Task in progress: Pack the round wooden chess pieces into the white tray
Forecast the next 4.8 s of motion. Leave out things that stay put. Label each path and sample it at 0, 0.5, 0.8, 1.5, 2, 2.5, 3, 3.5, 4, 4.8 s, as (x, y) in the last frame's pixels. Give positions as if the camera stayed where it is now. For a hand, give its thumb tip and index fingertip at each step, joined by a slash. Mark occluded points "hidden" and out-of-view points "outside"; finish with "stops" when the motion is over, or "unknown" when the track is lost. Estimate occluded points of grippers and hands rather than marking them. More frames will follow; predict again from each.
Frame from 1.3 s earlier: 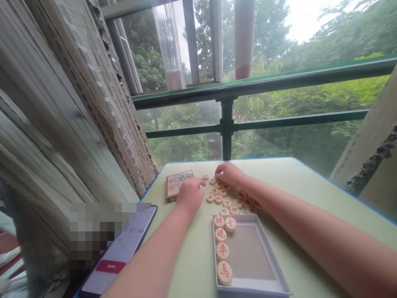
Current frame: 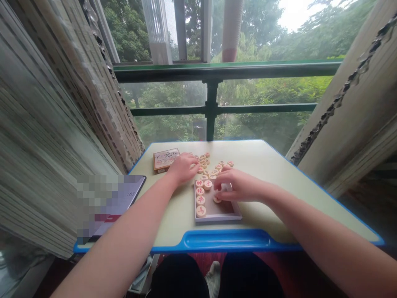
round wooden chess piece: (217, 199) (214, 198) (212, 196) (209, 193) stops
right hand: (220, 197)/(217, 193) (220, 199)/(221, 197) (215, 199)/(221, 196) (212, 195)/(216, 196) (211, 185)/(211, 184) (209, 185)/(209, 185) (211, 184)/(209, 184) (211, 184)/(210, 183) (212, 176)/(210, 174) (215, 178)/(215, 181)

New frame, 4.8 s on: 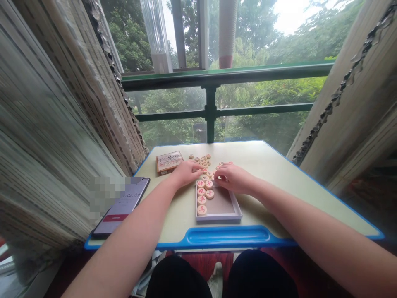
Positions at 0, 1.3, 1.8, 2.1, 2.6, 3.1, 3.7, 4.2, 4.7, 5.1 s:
round wooden chess piece: hidden hidden hidden hidden hidden (224, 170) (220, 171) (222, 194) (222, 194) (212, 193)
left hand: (202, 172)/(204, 170) (204, 170)/(205, 171) (201, 170)/(206, 169) (195, 171)/(206, 169) (197, 171)/(207, 170) (195, 168)/(202, 170) (195, 175)/(197, 181) stops
right hand: (215, 179)/(215, 181) (229, 165)/(224, 165) (220, 169)/(216, 168) (219, 170)/(214, 170) (222, 168)/(219, 168) (222, 168)/(222, 169) (220, 169)/(218, 170) (221, 189)/(220, 192) (223, 194)/(223, 194) (213, 197)/(214, 194)

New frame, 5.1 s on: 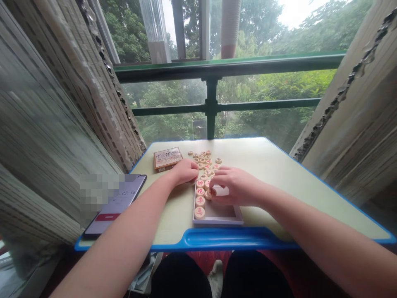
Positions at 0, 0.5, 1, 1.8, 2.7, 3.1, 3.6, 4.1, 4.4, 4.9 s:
round wooden chess piece: hidden hidden hidden (222, 168) (224, 193) (226, 191) (224, 196) (223, 190) (225, 194) (225, 199)
left hand: (195, 174)/(196, 179) (194, 174)/(195, 178) (199, 167)/(207, 164) (202, 168)/(205, 165) (202, 169)/(206, 169) (199, 169)/(207, 166) (199, 169)/(205, 169) (201, 174)/(204, 178) (200, 175)/(201, 179) (198, 174)/(194, 176)
right hand: (214, 195)/(214, 193) (212, 196)/(212, 193) (218, 164)/(213, 166) (221, 167)/(219, 167) (224, 191)/(221, 189) (228, 193)/(227, 189) (226, 195)/(228, 190) (225, 191)/(225, 190) (226, 196)/(228, 193) (228, 201)/(229, 198)

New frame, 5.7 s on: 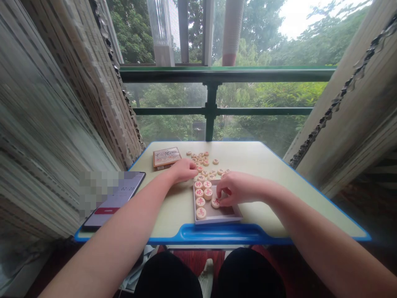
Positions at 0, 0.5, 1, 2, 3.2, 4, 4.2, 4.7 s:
white tray: (216, 203) (216, 203) (216, 203) (211, 190) stops
round wooden chess piece: (216, 203) (210, 205) (206, 191) (206, 191) (206, 191) (206, 191) (206, 191) hidden
round wooden chess piece: hidden hidden hidden hidden (205, 163) (210, 166) (214, 175) (208, 189)
left hand: (194, 173)/(191, 176) (194, 173)/(191, 176) (194, 174)/(192, 177) (195, 168)/(196, 166) (206, 166)/(205, 157) (205, 169)/(209, 160) (197, 164)/(204, 159) (196, 164)/(202, 162)
right hand: (219, 205)/(221, 201) (217, 204)/(220, 202) (217, 196)/(220, 196) (216, 173)/(214, 176) (213, 167)/(210, 163) (212, 170)/(213, 166) (214, 178)/(214, 174) (211, 192)/(212, 186)

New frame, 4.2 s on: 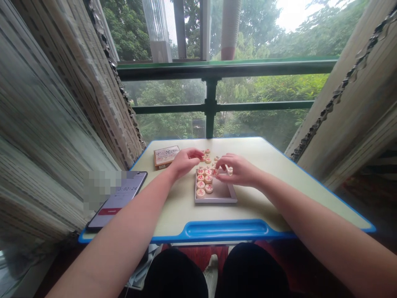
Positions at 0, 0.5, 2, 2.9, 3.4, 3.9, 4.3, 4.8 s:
round wooden chess piece: (216, 172) (211, 186) stops
left hand: (199, 161)/(205, 156) (198, 162)/(204, 159) (196, 164)/(202, 163) (199, 165)/(203, 164) (199, 165)/(203, 165) (202, 163)/(206, 162) (204, 160)/(209, 160) (204, 157)/(208, 159)
right hand: (217, 175)/(216, 171) (214, 189)/(215, 183) (213, 167)/(212, 166) (214, 161)/(210, 164) stops

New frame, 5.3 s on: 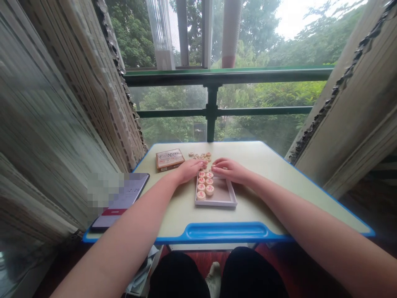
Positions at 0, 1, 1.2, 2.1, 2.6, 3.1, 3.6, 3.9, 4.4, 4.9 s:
left hand: (203, 163)/(208, 163) (206, 169)/(206, 171) (202, 166)/(202, 168) (199, 169)/(199, 172) (198, 170)/(201, 173) (198, 171)/(201, 173) (198, 172)/(201, 173) (198, 172)/(201, 173) (205, 172)/(200, 174) (205, 171)/(200, 175)
right hand: (212, 169)/(211, 173) (221, 188)/(218, 186) (220, 190)/(221, 189) (225, 187)/(218, 185) (222, 193)/(225, 190) (228, 193)/(223, 193) (230, 193)/(226, 194) (230, 193)/(227, 194) (230, 193)/(227, 194) (228, 187)/(213, 177)

